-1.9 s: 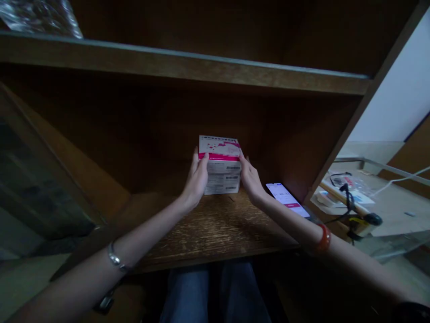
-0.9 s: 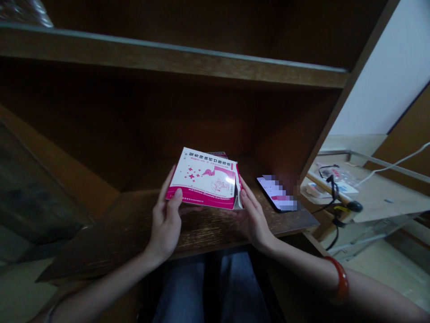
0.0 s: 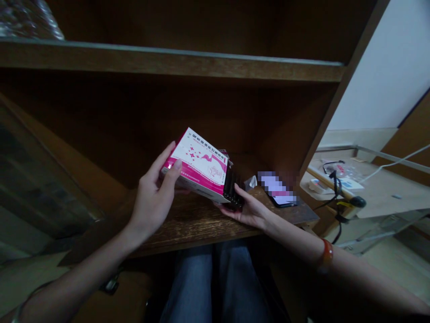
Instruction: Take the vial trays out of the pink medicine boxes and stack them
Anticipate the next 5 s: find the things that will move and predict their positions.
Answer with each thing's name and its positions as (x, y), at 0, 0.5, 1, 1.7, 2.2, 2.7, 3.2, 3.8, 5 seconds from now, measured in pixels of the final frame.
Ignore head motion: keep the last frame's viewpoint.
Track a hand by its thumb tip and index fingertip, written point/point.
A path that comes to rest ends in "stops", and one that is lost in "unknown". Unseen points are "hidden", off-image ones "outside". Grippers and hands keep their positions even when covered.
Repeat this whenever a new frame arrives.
pink and white medicine box: (198, 166) (146, 189) (141, 197) (132, 196) stops
pink and white medicine box: (223, 153) (223, 153) (223, 153) (223, 153) (223, 153) (223, 153) (223, 153) (223, 153) (209, 157)
tray of brown vials: (232, 187) (222, 190) (220, 193) (218, 199) (216, 201) (214, 203) (214, 205) (214, 205) (215, 212)
white paper slip: (251, 183) (251, 183) (251, 183) (251, 183) (239, 182) (246, 181) (243, 183) (250, 184) (255, 181)
left hand: (182, 162)/(175, 144) (125, 182)/(131, 184) (131, 195)/(121, 183) (190, 195)/(189, 189) (213, 198)/(210, 199) (214, 199)/(213, 199) (217, 201)/(215, 195) (214, 200)/(209, 204) (201, 166)/(205, 163)
right hand: (231, 186)/(222, 190) (229, 187)/(220, 191) (229, 189)/(221, 191) (227, 192)/(216, 198) (236, 182)/(231, 193) (258, 173)/(255, 172) (254, 187)/(249, 180) (263, 185)/(261, 187) (227, 156)/(226, 150)

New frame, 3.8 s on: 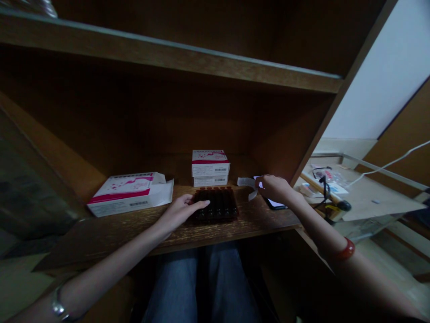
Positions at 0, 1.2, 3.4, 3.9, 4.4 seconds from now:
pink and white medicine box: (210, 161) (210, 158) (173, 146) (181, 155) (143, 167)
tray of brown vials: hidden hidden (229, 180) (228, 176) (231, 170)
white paper slip: hidden hidden (235, 167) (234, 164) (244, 156)
left hand: (212, 201)/(206, 205) (199, 166)/(203, 163) (146, 141)/(136, 122) (192, 199)/(199, 159) (166, 182)/(160, 162)
right hand: (259, 188)/(257, 189) (227, 157)/(224, 150) (223, 189)/(215, 176) (226, 178)/(218, 176) (241, 167)/(235, 171)

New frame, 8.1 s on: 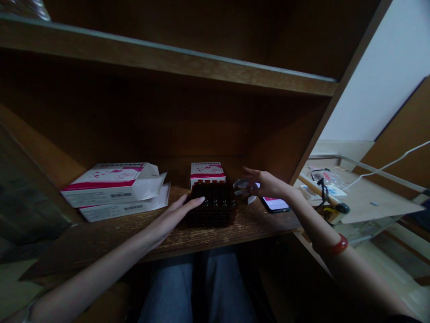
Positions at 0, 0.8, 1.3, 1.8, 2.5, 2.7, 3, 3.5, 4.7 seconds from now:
pink and white medicine box: (208, 172) (208, 172) (206, 171) (209, 141) (207, 158) (205, 170) (193, 167) (188, 157) (173, 83)
left hand: (202, 197)/(202, 192) (190, 180)/(195, 186) (195, 161)/(204, 175) (195, 145)/(207, 147) (198, 190)/(158, 167) (188, 198)/(159, 177) (178, 193)/(145, 173) (171, 175)/(148, 159) (170, 133)/(120, 87)
right hand: (250, 194)/(247, 193) (240, 172)/(236, 171) unknown

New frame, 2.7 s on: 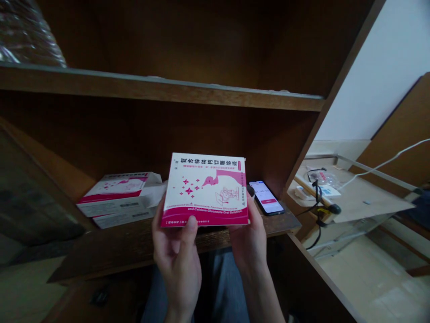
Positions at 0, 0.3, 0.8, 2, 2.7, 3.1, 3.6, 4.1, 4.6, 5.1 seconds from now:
pink and white medicine box: (206, 189) (196, 187) (191, 177) (179, 135) (126, 167) (110, 177) stops
tray of brown vials: hidden hidden hidden (236, 182) (240, 177) (235, 183) (208, 195) (209, 195) (210, 196) (208, 199)
white paper slip: hidden hidden hidden (247, 177) (256, 176) (249, 177) (223, 178) (241, 178) (241, 188) (243, 185)
left hand: (192, 214)/(167, 195) (183, 209)/(155, 192) (177, 193)/(156, 177) (176, 163)/(135, 130) unknown
right hand: (243, 193)/(236, 181) (234, 196)/(228, 184) (233, 191)/(241, 173) (244, 180)/(234, 177) (253, 179)/(247, 172) (246, 179)/(244, 174) (221, 180)/(223, 171) (241, 179)/(243, 177) (240, 192)/(241, 190) (244, 185)/(245, 190)

